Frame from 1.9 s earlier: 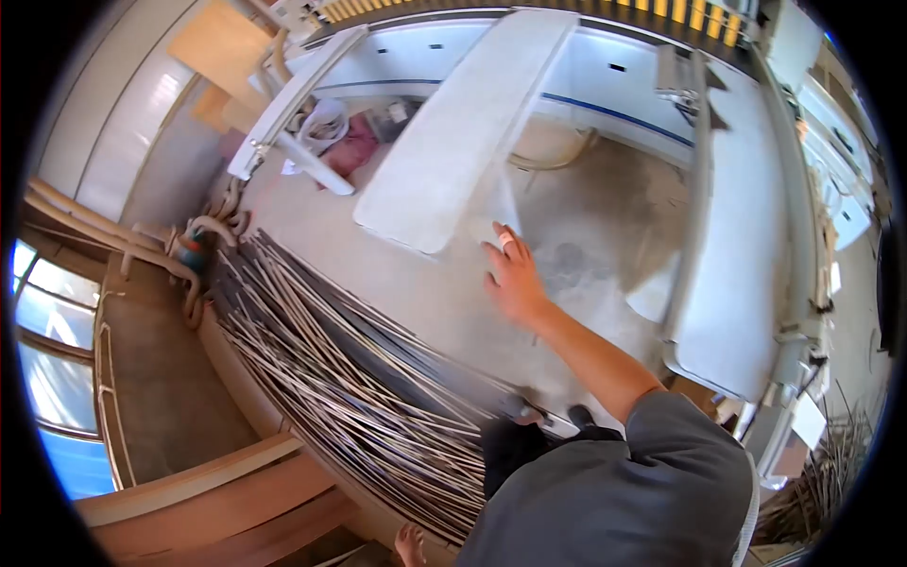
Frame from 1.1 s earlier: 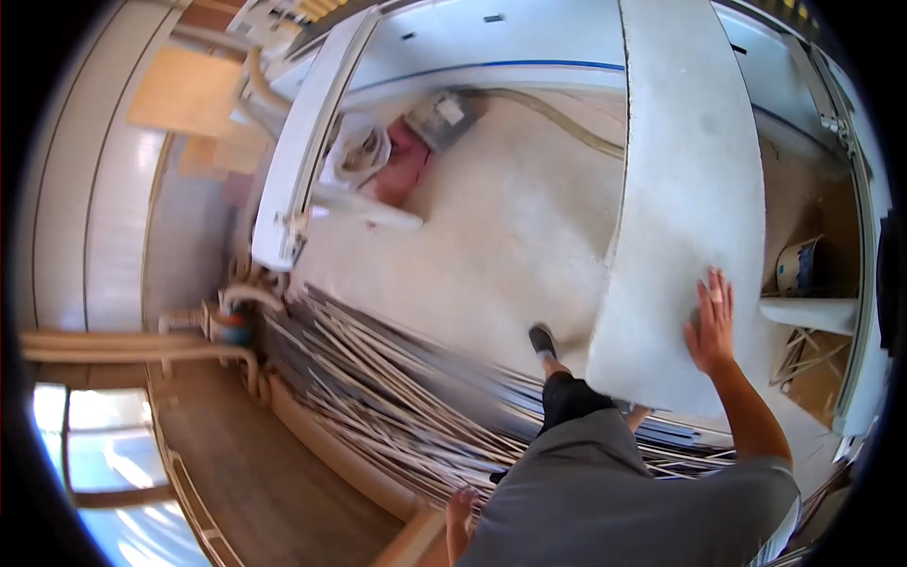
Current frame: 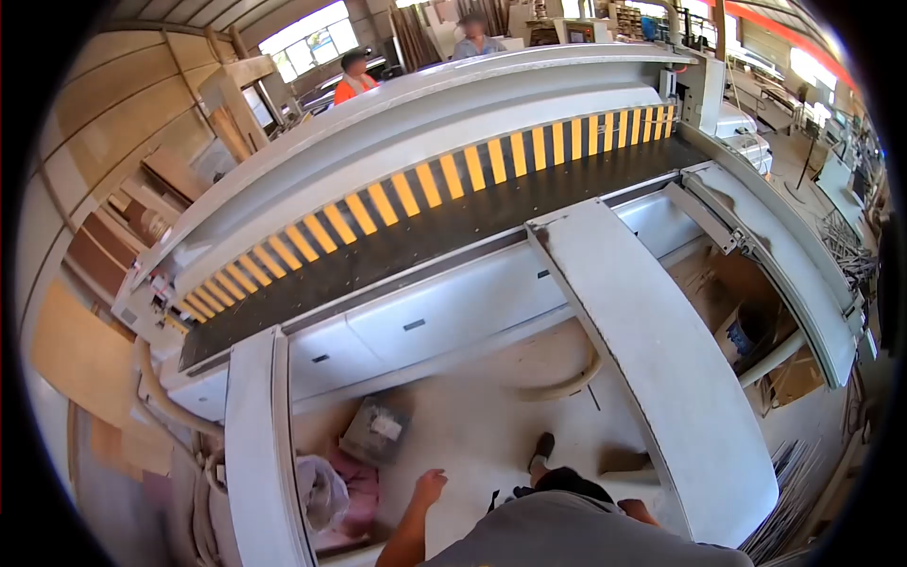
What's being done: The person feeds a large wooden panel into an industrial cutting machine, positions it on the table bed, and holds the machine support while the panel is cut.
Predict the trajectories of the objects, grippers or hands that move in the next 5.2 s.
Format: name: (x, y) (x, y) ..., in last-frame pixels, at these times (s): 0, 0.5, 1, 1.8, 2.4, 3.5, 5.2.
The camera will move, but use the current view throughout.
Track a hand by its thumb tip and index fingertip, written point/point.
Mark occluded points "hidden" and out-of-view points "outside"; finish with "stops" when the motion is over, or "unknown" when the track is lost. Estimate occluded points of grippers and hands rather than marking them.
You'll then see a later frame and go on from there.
large dark plywood panel with yellow TRX print: hidden hidden hidden hidden hidden (476, 218) (498, 345)
left hand: (446, 477)/(443, 471) (452, 357)/(449, 351) (420, 273)/(418, 262) (435, 239)/(435, 230) (455, 230)/(456, 222) (466, 264)/(456, 250) (327, 412)/(332, 390)
right hand: (616, 512)/(616, 511) (579, 357)/(578, 351) (593, 319)/(615, 301) (587, 322)/(611, 317) (595, 334)/(616, 326) (590, 329)/(616, 322) (800, 331)/(795, 309)

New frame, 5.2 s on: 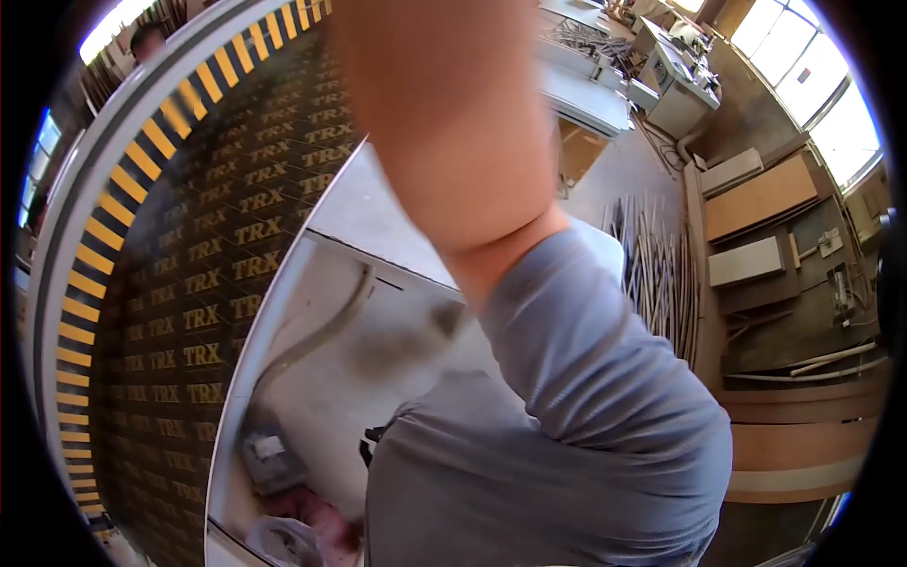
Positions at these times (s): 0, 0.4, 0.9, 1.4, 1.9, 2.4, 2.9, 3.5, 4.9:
large dark plywood panel with yellow TRX print: (191, 305) (262, 184) (239, 200) (229, 197) (216, 202) (206, 209) (163, 253) (159, 253) (142, 274)
left hand: (120, 494)/(112, 470) (247, 411)/(251, 401) (207, 385)/(218, 381) (199, 402)/(210, 399) (201, 436)/(211, 430) (205, 452)/(215, 443) (201, 465)/(208, 457) (198, 461)/(209, 461) (195, 464)/(206, 467)

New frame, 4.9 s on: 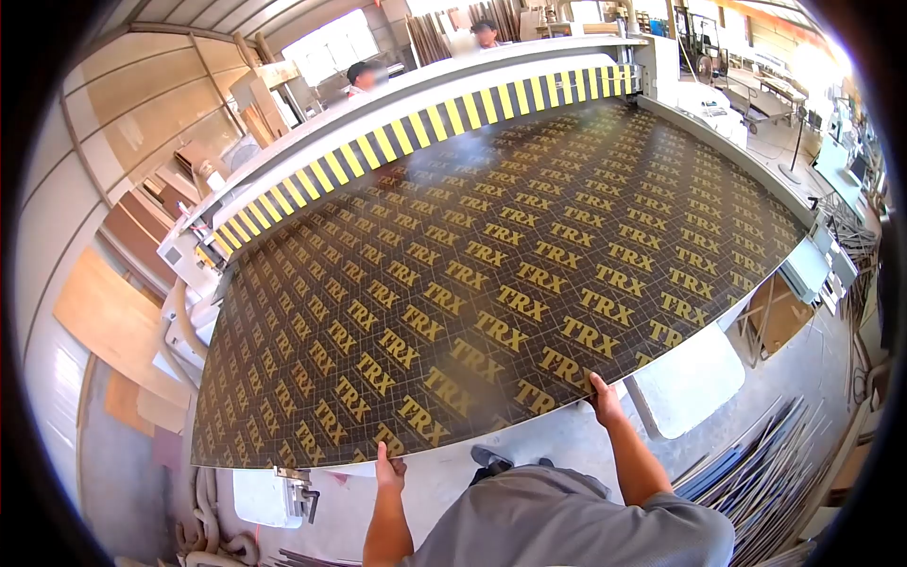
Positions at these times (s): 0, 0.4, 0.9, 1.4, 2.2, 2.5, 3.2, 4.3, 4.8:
large dark plywood panel with yellow TRX print: (461, 269) (457, 271) (455, 274) (454, 273) (445, 264) (436, 262) (427, 248) (417, 265) (420, 270)
left hand: (381, 441)/(390, 451) (380, 441)/(389, 453) (380, 442)/(388, 451) (379, 442)/(388, 451) (332, 414)/(337, 417) (340, 422)/(325, 413) stops
right hand: (593, 374)/(587, 370) (593, 375)/(587, 371) (594, 374)/(585, 372) (593, 375)/(587, 373) (612, 332)/(607, 330) (604, 341)/(611, 316) (603, 336)/(607, 313) (595, 344)/(608, 320) unknown

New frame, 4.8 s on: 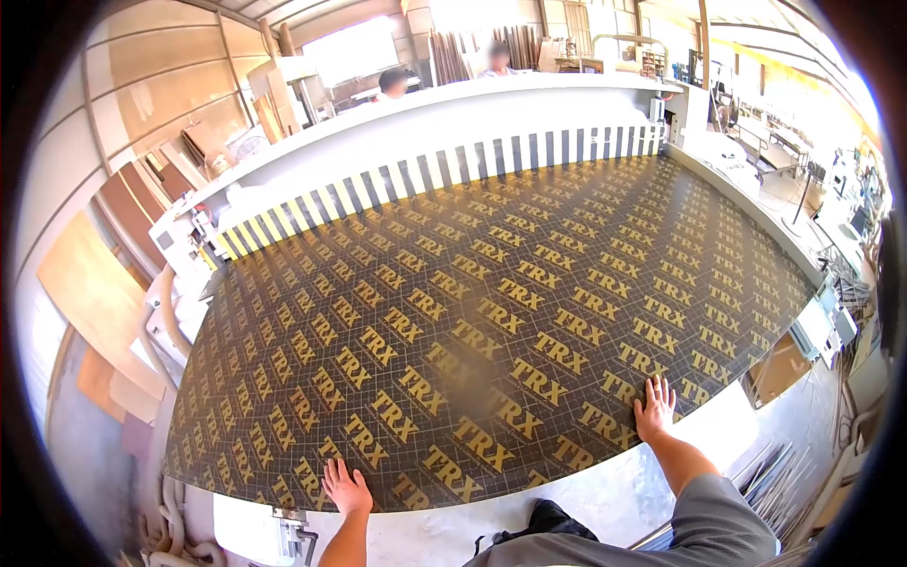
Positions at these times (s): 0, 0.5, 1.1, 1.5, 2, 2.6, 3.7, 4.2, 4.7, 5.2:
large dark plywood panel with yellow TRX print: (465, 315) (472, 315) (483, 316) (511, 311) (547, 313) stops

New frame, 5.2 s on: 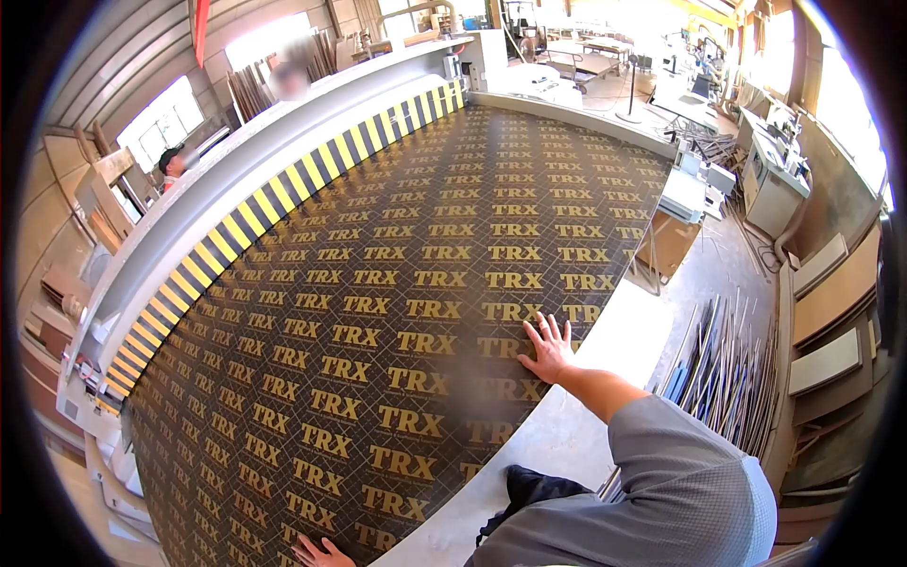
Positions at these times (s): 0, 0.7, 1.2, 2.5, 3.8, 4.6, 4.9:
large dark plywood panel with yellow TRX print: (385, 315) (337, 318) (306, 314) (249, 334) (270, 339) (326, 277) (315, 275)
left hand: (324, 537)/(298, 535) (320, 535)/(304, 535) (327, 542)/(311, 539) (341, 546)/(318, 538) (387, 546)/(366, 523) (332, 520)/(309, 517) (333, 519)/(309, 518)
right hand: (521, 358)/(529, 321) (520, 352)/(526, 325) (520, 371)/(517, 356) (533, 372)/(530, 369) (546, 385)/(549, 404) (521, 353)/(522, 340) (523, 352)/(523, 339)

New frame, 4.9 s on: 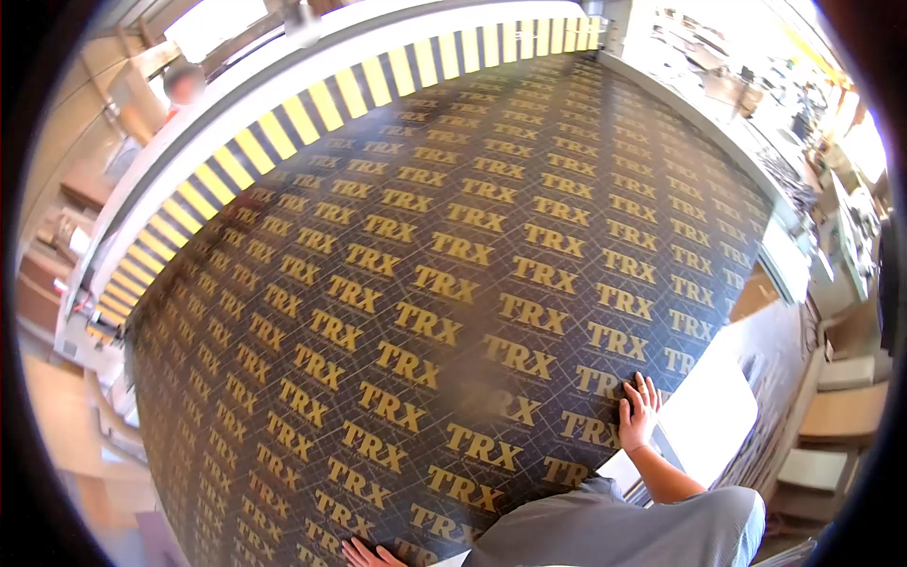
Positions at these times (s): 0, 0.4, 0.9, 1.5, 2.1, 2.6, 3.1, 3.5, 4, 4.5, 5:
large dark plywood panel with yellow TRX print: (418, 283) (423, 340) (371, 563) hidden (688, 506) hidden hidden hidden hidden hidden hidden
left hand: (381, 544)/(352, 537) (378, 547)/(355, 540) (381, 549)/(360, 542) (383, 552)/(363, 544) (384, 546)/(363, 542) outside unknown
right hand: (625, 402)/(628, 387) (626, 405)/(628, 388) (624, 409)/(627, 391) (621, 413)/(626, 397) (628, 417)/(640, 397) (719, 396)/(733, 379) (719, 408)/(732, 391) (721, 411)/(733, 393) (724, 415)/(735, 397) (718, 409)/(729, 391) (720, 409)/(737, 390)

